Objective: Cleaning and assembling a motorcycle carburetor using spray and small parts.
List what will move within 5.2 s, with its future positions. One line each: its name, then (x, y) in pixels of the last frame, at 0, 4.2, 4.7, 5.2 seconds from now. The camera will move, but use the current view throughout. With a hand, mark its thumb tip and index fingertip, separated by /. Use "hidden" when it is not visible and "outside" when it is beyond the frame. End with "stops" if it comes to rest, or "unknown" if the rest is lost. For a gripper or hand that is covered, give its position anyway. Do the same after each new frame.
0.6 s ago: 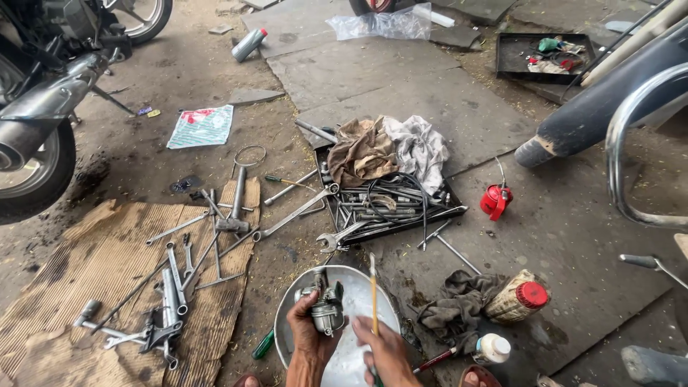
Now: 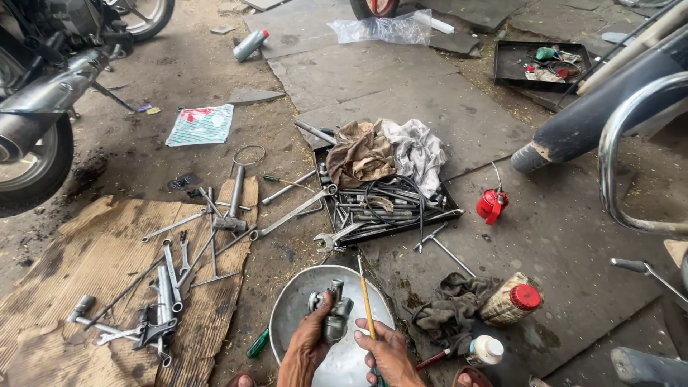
metal carburetor body: (331, 305) (315, 305) stops
yellow screwdriver with green handle: (370, 319) hidden hidden (324, 380)
metal carburetor float bowl: (334, 327) (317, 320) stops
left hand: (326, 294)/(337, 305) (300, 285)/(317, 290) stops

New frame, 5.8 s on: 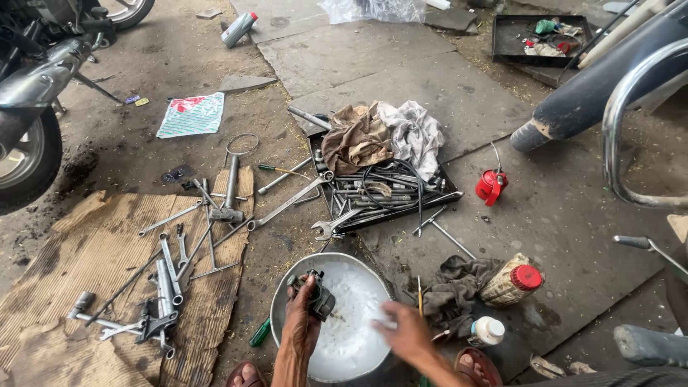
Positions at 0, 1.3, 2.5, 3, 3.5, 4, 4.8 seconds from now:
metal carburetor body: (313, 293) (303, 297) (309, 320) (310, 318) (309, 317) (311, 318) (295, 323)
metal carburetor float bowl: (323, 306) (341, 319) (321, 324) (328, 320) (320, 315) stops
left hand: (310, 281)/(309, 280) (288, 281)/(306, 283) (295, 283)/(315, 307) (295, 281)/(320, 312) (295, 282)/(319, 310) (297, 283)/(321, 305) (306, 302)/(307, 323)
right hand: (371, 327)/(383, 311) (337, 348)/(342, 308) (330, 334)/(317, 327) (334, 313)/(337, 302) (341, 307)/(346, 295) (310, 330)/(311, 298) (357, 319)/(352, 309)

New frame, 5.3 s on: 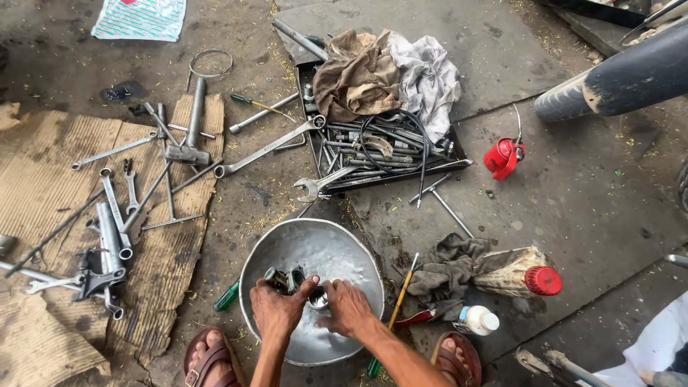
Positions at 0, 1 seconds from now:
left hand: (317, 281)/(270, 287) (306, 265)/(284, 275)
right hand: (321, 324)/(329, 291) (373, 299)/(373, 288)

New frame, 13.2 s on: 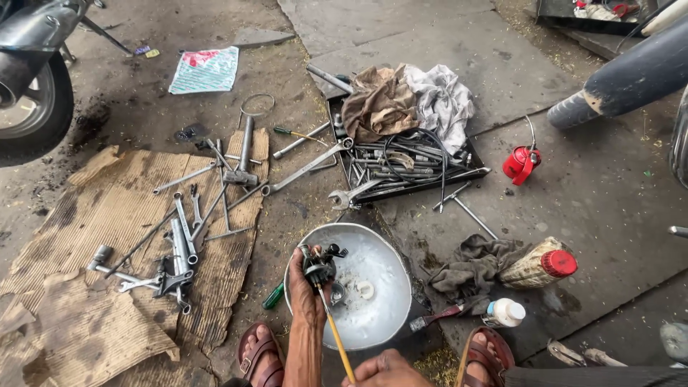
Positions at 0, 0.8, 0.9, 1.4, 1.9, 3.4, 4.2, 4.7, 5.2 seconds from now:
metal carburetor body: (319, 266) (326, 263) (322, 263) (351, 275) (348, 276) (349, 280) (347, 282) (326, 275) (343, 284)
yellow screwdriver with green handle: hidden (345, 328) (358, 323) (408, 263) stops
small white plastic bottle: (504, 313) (504, 313) (504, 313) (504, 313) (504, 313) (504, 313) (504, 313) (475, 273) (443, 230)
left hand: (297, 251)/(306, 250) (304, 246)/(318, 246) (299, 248)/(313, 247) (343, 257)/(343, 261) (345, 257)/(343, 264) (352, 266)/(333, 279) (348, 267)/(342, 277) (348, 273)/(314, 268) (322, 264)/(352, 277)

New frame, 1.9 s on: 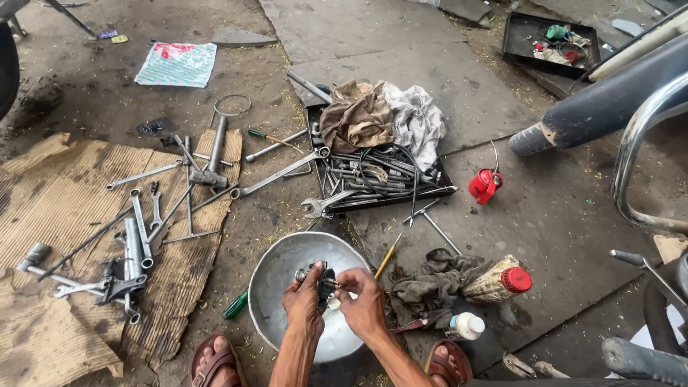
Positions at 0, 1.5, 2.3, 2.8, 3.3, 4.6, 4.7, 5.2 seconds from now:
metal carburetor body: (320, 284) (321, 287) (318, 290) (298, 283) (314, 291) (338, 287) stops
small white plastic bottle: (466, 326) (466, 326) (466, 326) (442, 284) (417, 239) (360, 267) (359, 268) (370, 255)
left hand: (318, 264)/(315, 271) (324, 274)/(303, 286) (319, 274)/(312, 285) (319, 280)/(284, 275) (293, 271)/(324, 285) (320, 266)/(335, 277) (321, 266)/(335, 277) (326, 268)/(333, 272)
right hand: (335, 288)/(336, 283) (337, 284)/(337, 289) (353, 311)/(354, 308) (451, 316)/(451, 311) (427, 227)/(418, 228) (352, 279)/(369, 250) (351, 279)/(369, 250) (364, 259)/(378, 248)

